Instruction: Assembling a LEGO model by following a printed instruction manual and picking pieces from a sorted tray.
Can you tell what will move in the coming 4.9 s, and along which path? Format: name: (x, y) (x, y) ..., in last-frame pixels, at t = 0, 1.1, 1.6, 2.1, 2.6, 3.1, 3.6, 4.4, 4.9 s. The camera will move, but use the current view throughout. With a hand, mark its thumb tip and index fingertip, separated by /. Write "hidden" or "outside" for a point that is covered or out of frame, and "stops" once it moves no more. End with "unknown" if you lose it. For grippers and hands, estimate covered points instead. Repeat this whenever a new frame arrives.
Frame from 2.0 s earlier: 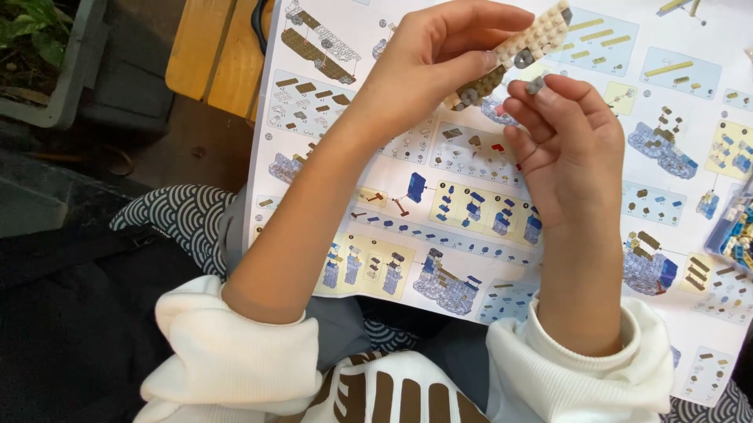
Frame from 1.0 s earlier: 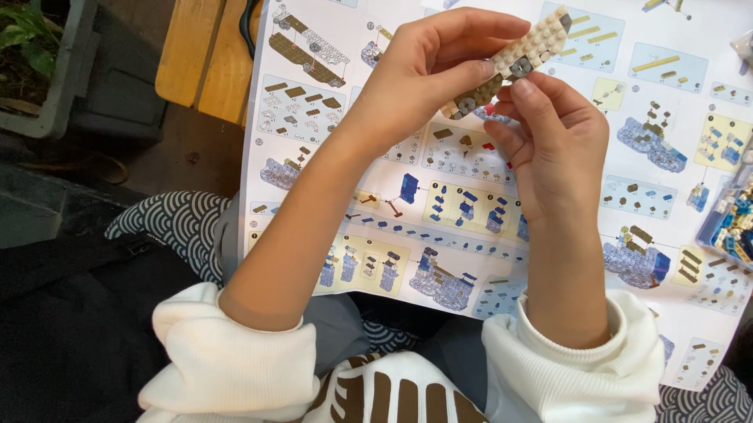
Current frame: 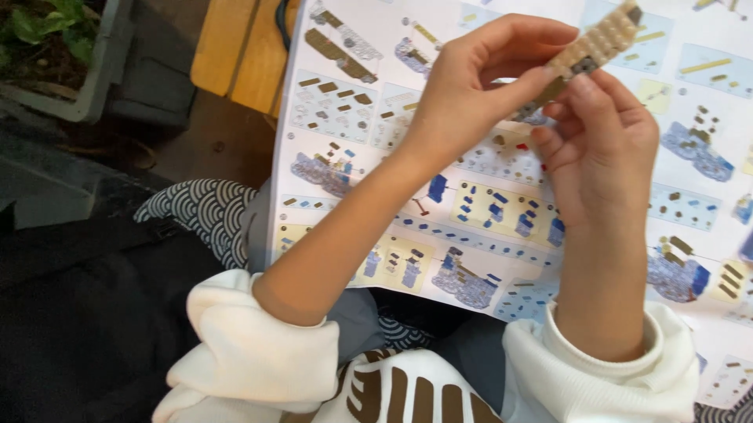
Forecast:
cream and brown LEGO plate assembly: (581, 59) (572, 55) (581, 59) (579, 56) (576, 60) (569, 69) (573, 80) (569, 68) (566, 58)
left hand: (558, 72)/(572, 40) (566, 64)/(568, 46) (522, 86)/(590, 32) (551, 58)/(571, 28) (556, 71)/(568, 23) (550, 75)/(553, 12) (563, 93)/(561, 31) (556, 50)/(537, 12) (564, 65)/(554, 27)
right hand: (572, 81)/(579, 78) (571, 84)/(582, 73) (587, 72)/(589, 68) (583, 66)/(576, 75) (586, 70)/(574, 75) (591, 81)/(606, 49) (564, 89)/(571, 76) (582, 90)/(566, 89) (556, 97)/(554, 96)

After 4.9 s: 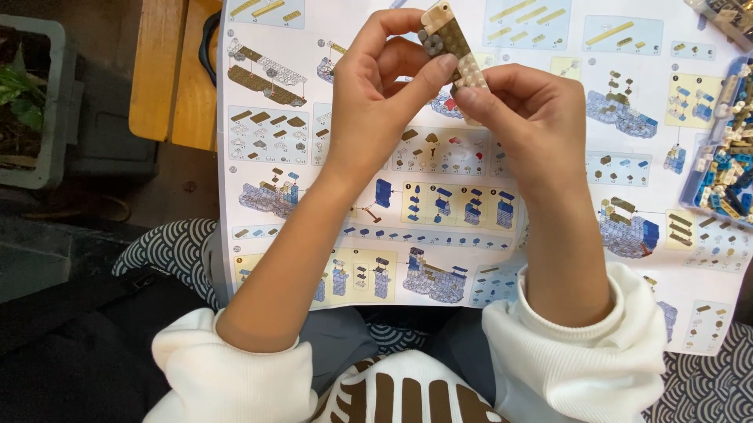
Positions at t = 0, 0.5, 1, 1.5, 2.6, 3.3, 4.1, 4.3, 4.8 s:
cream and brown LEGO plate assembly: (455, 56) (451, 48) (463, 64) (442, 48) (454, 70) (466, 66) (501, 84) (494, 88) (476, 90)
left hand: (451, 64)/(435, 30) (428, 49)/(410, 37) (448, 71)/(423, 44) (424, 53)/(401, 27) (454, 83)/(426, 37) (457, 79)/(439, 25) (512, 163)/(490, 74) (486, 170)/(483, 77) (477, 176)/(485, 95)
right hand: (458, 92)/(460, 91) (486, 75)/(464, 73) (484, 68)/(475, 81) (555, 39)/(494, 65) (472, 85)/(469, 80) (504, 67)/(486, 89) (515, 132)/(515, 70) (506, 138)/(507, 77) (506, 151)/(490, 99)

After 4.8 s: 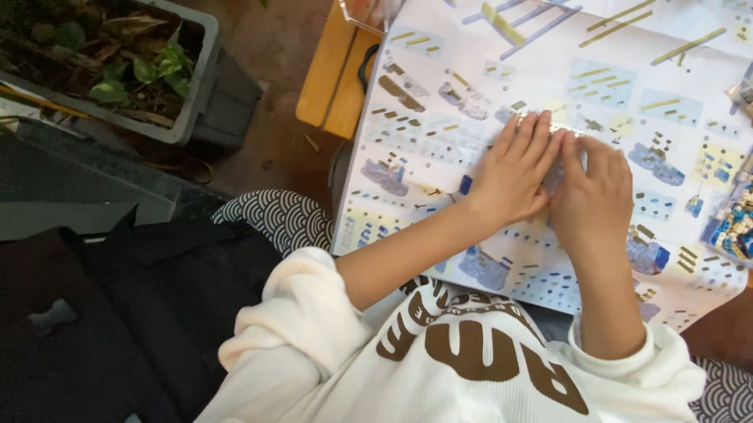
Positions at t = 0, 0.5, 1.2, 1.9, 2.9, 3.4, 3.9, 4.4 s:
cream and brown LEGO plate assembly: (558, 127) (560, 134) (559, 141) (563, 140) (564, 152) (548, 148) (551, 148) (560, 155)
left hand: (542, 188)/(563, 131) (536, 189)/(562, 136) (535, 180)/(558, 138) (540, 183)/(559, 141) (528, 187)/(559, 155) (534, 186)/(549, 146) (537, 186)/(551, 147) (510, 180)/(534, 176)
right hand: (571, 173)/(568, 135) (576, 178)/(566, 143) (566, 179)/(574, 145) (560, 179)/(574, 145) (555, 186)/(566, 157) (549, 181)/(563, 156) (551, 182)/(565, 155) (558, 185)/(590, 150)

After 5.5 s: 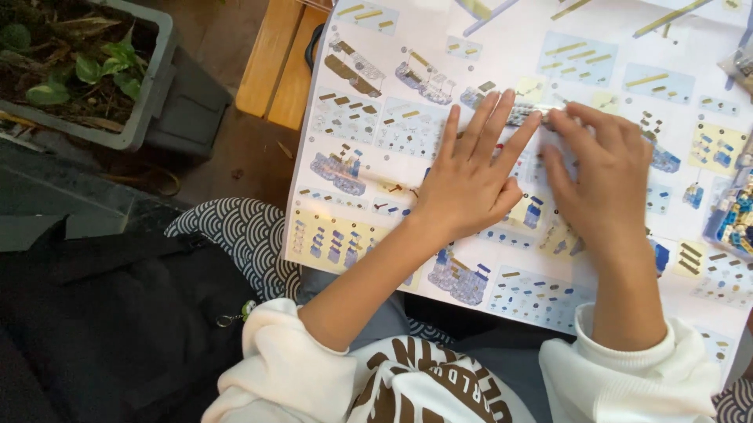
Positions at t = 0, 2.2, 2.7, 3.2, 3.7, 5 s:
cream and brown LEGO plate assembly: (527, 115) (600, 89) (608, 77) (609, 66) (605, 72) (603, 72)
clear purple tray of LEGO pieces: (735, 206) (735, 206) (735, 206) (735, 206) (735, 206) outside
left hand: (513, 173)/(537, 116) outside (563, 157)/(545, 86) (573, 152)/(547, 86) (573, 156)/(539, 98) (577, 158)/(550, 94)

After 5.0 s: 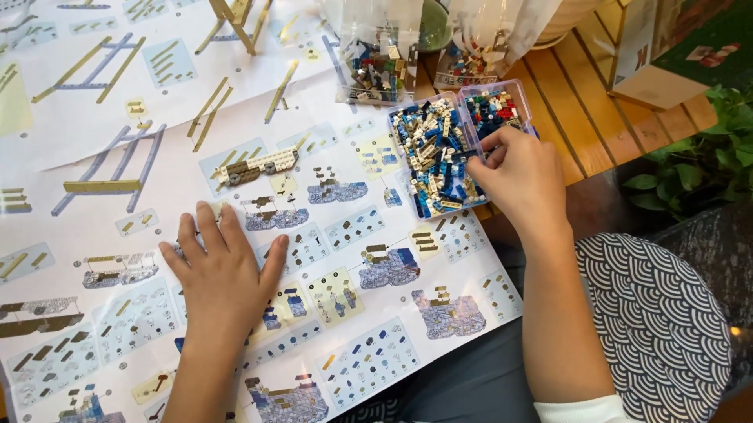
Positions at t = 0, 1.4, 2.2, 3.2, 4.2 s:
clear purple tray of LEGO pieces: (464, 147) (359, 198) (356, 198) (363, 197) (397, 185)
left hand: (282, 242)/(226, 211) (304, 253)/(306, 223) (307, 254)/(304, 218) (305, 256)/(308, 229) (307, 261)/(309, 222)
right hand: (473, 161)/(478, 155) (336, 221)/(326, 215) (328, 261)/(324, 242) (437, 164)/(440, 158) (456, 167)/(461, 156)

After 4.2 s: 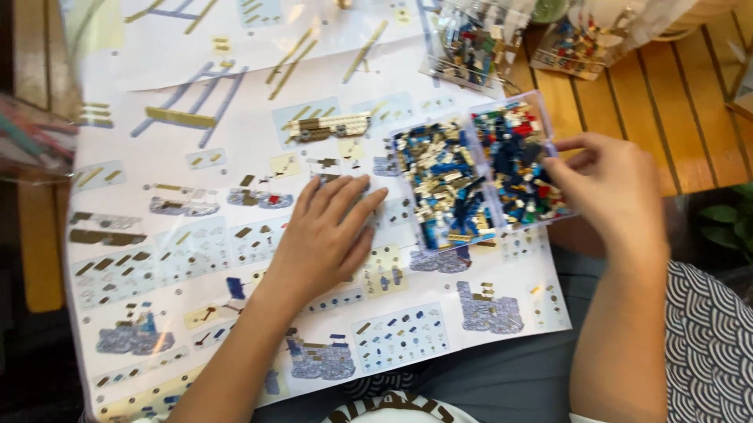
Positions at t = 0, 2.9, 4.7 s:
clear purple tray of LEGO pieces: (480, 172) hidden (482, 147)
left hand: (374, 231)/(383, 192) (256, 282)/(197, 255) (252, 275)/(183, 233)

